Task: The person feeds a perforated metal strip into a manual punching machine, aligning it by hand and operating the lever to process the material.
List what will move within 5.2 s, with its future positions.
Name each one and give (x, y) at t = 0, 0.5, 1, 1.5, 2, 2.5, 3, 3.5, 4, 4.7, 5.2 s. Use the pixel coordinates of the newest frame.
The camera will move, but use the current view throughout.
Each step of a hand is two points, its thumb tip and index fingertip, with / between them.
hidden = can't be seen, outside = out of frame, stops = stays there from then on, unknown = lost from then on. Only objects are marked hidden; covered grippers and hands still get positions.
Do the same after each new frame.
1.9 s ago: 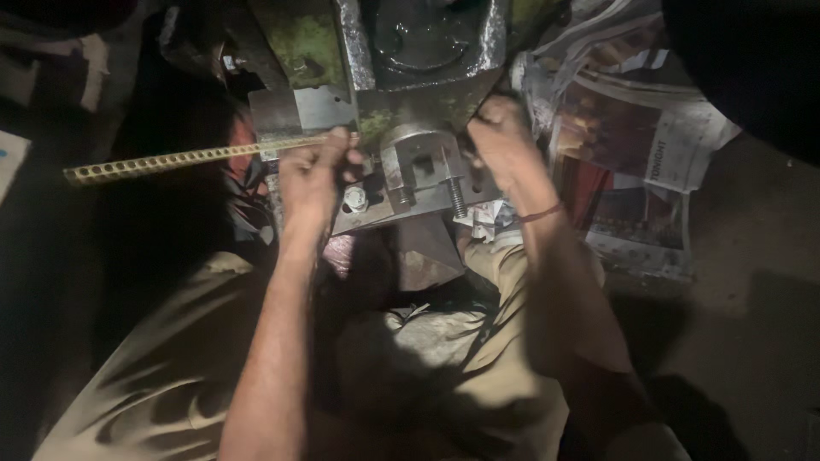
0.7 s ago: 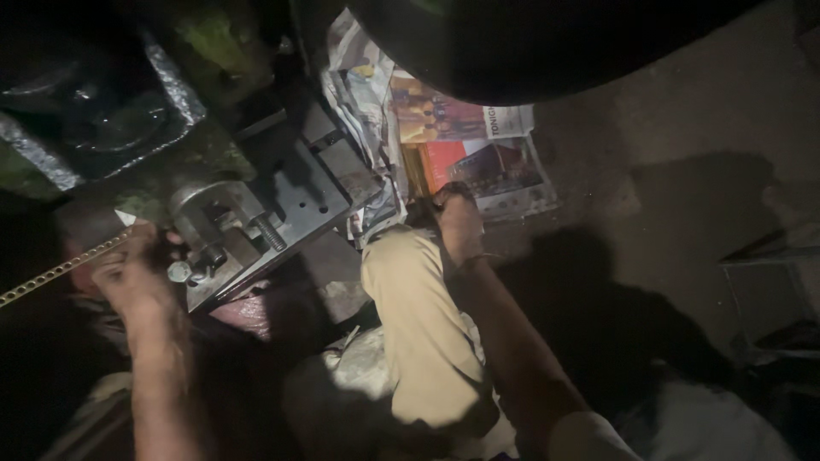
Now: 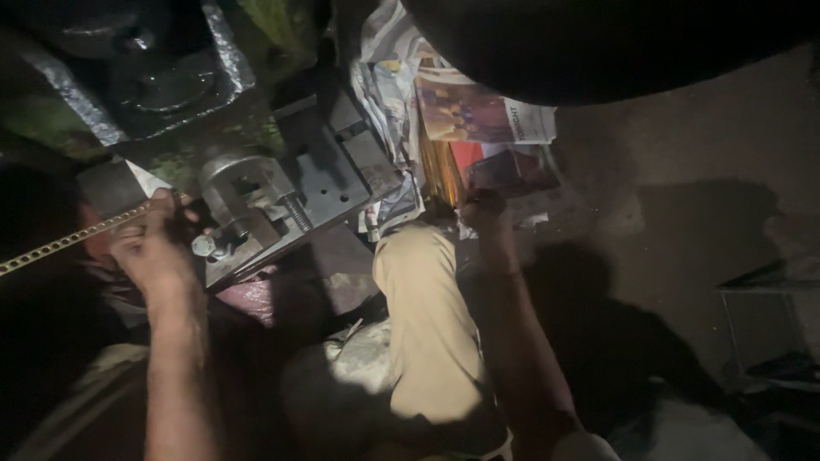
perforated brass strip: (92, 230) (87, 228) (29, 259) (33, 266) (23, 268) (20, 272) (6, 274) (22, 271) (20, 264) (32, 272) (67, 292)
thin brass strip: hidden hidden hidden (451, 110) (437, 119) (428, 117) (424, 112) (423, 104) (422, 102) (418, 97) (406, 95)
left hand: (161, 192)/(172, 198) (158, 187)/(158, 193) (146, 201)/(168, 213) (134, 210)/(167, 228) (123, 212)/(154, 216) (116, 216)/(150, 235) (108, 216)/(143, 237) (105, 222)/(141, 230) (99, 220)/(132, 228) (55, 246)/(82, 239) (75, 281)/(97, 276)
right hand: (466, 198)/(465, 196) (467, 186)/(461, 190) (437, 143)/(432, 128) (419, 131)/(412, 128) (427, 113)/(401, 112) (434, 118)/(421, 133) (417, 118)/(417, 122) (416, 121)/(411, 122) (413, 118)/(408, 111) (412, 117)/(403, 108) (394, 95)/(369, 98)

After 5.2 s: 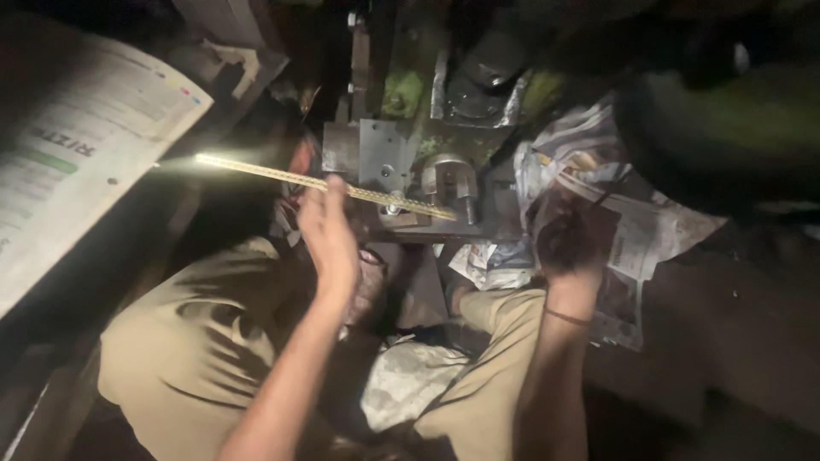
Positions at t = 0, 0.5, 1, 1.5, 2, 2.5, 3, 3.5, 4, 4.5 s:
perforated brass strip: (320, 184) (374, 235) hidden hidden hidden hidden hidden hidden hidden hidden
thin brass strip: (600, 200) (603, 234) (606, 272) (610, 316) (615, 254) (599, 240) (557, 169) (561, 177) (569, 181) (575, 181)
left hand: (333, 181)/(339, 186) (415, 249)/(426, 256) (191, 313)/(184, 273) (423, 323)/(425, 330) (387, 166)/(391, 171) (418, 167)/(421, 171) (419, 161)/(416, 161) (408, 158)/(413, 160) (406, 157)/(410, 151) (401, 158)/(403, 151)
right hand: (587, 194)/(571, 186) (596, 198)/(578, 169) (556, 261)/(543, 241) (553, 313)/(540, 303) (581, 226)/(570, 222) (573, 217)/(557, 213) (559, 165)/(540, 170) (559, 170)/(539, 173) (555, 176)/(538, 178) (557, 177)/(529, 179)

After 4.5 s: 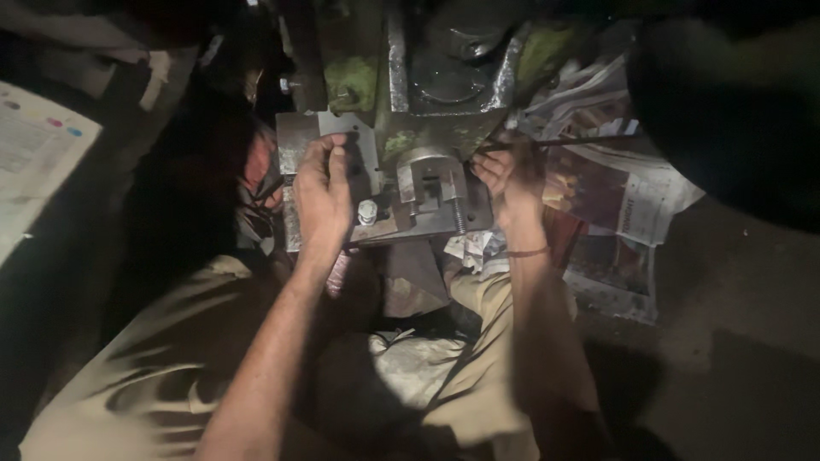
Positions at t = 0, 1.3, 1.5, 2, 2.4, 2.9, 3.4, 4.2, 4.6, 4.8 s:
right hand: (525, 142)/(496, 147) (526, 149)/(507, 144) (527, 150)/(508, 139) (524, 151)/(510, 150) (521, 153)/(509, 154) (509, 155)/(502, 154) (504, 155)/(502, 165) (527, 154)/(509, 170) (526, 142)/(509, 135) (510, 159)/(505, 140)

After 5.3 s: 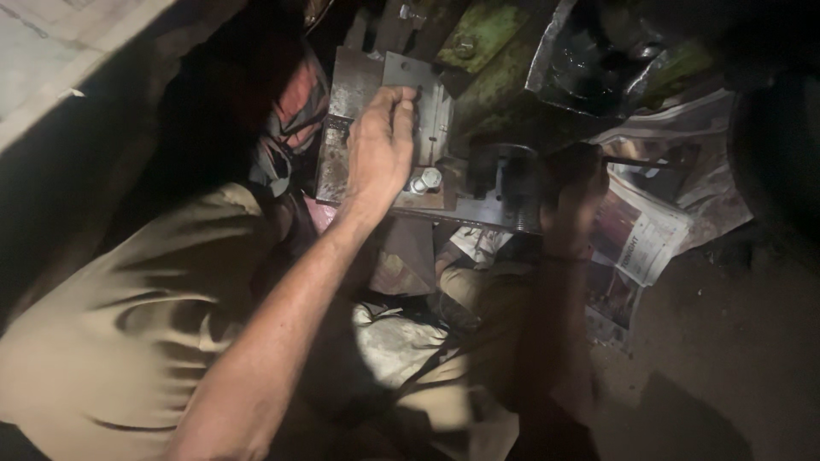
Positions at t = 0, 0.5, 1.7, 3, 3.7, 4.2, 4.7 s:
thin brass strip: (612, 160) (610, 159) (618, 151) (630, 162) (622, 163) (629, 155) (630, 152)
left hand: (404, 103)/(407, 93) (429, 114)/(423, 124) (440, 111)/(427, 127) (433, 109)/(422, 125) (436, 107)/(421, 123) (433, 102)/(422, 121) (430, 100)/(414, 116)
right hand: (578, 157)/(571, 146) (560, 174)/(562, 159) (580, 156)/(577, 156) (603, 158)/(587, 147) (599, 165)/(578, 151) (612, 141)/(585, 151) (603, 156)/(583, 146)

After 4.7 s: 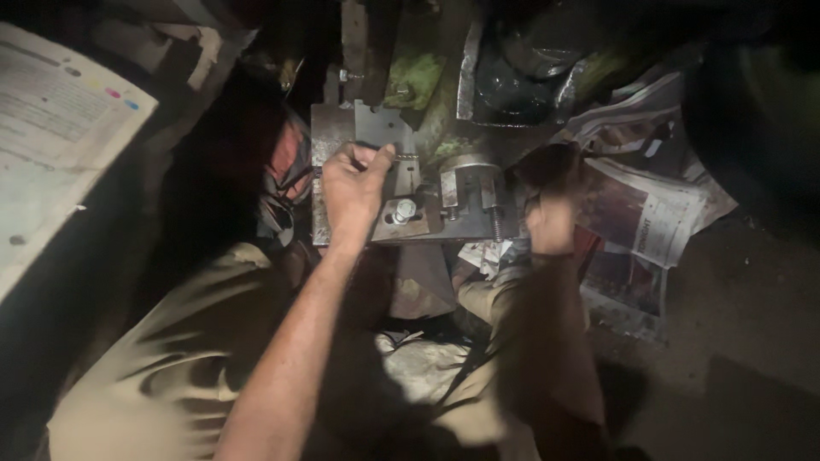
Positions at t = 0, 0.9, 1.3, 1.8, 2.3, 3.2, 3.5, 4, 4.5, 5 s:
thin brass strip: (587, 151) (581, 157) (579, 161) (579, 160) (580, 160) (411, 160) stops
left hand: (389, 148)/(379, 165) (397, 151)/(400, 171) (396, 154)/(400, 171) (391, 155)/(394, 172) (394, 153)/(398, 168) stops

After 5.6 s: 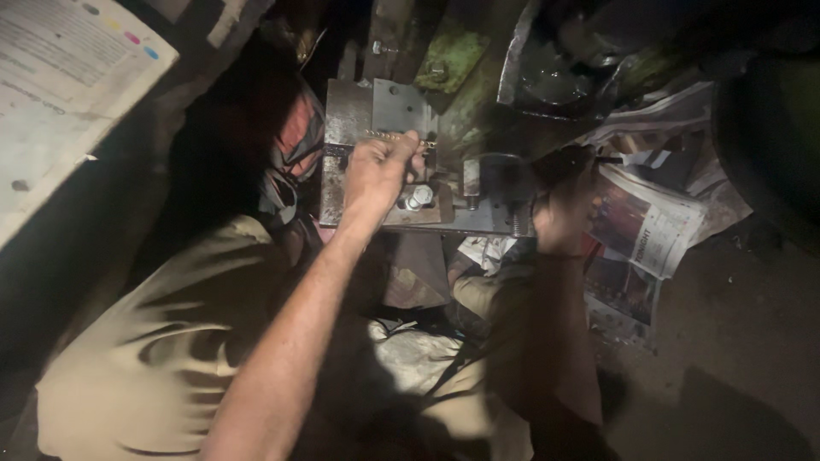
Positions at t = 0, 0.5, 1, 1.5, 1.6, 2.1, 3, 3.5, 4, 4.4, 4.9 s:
right hand: (585, 152)/(568, 137) (585, 148)/(564, 139) (587, 154)/(568, 143) (588, 153)/(572, 140) (586, 153)/(571, 141) (583, 153)/(568, 137) (584, 150)/(566, 143) (583, 151)/(566, 137) (581, 158)/(570, 140) (587, 154)/(566, 158) (583, 153)/(571, 137)

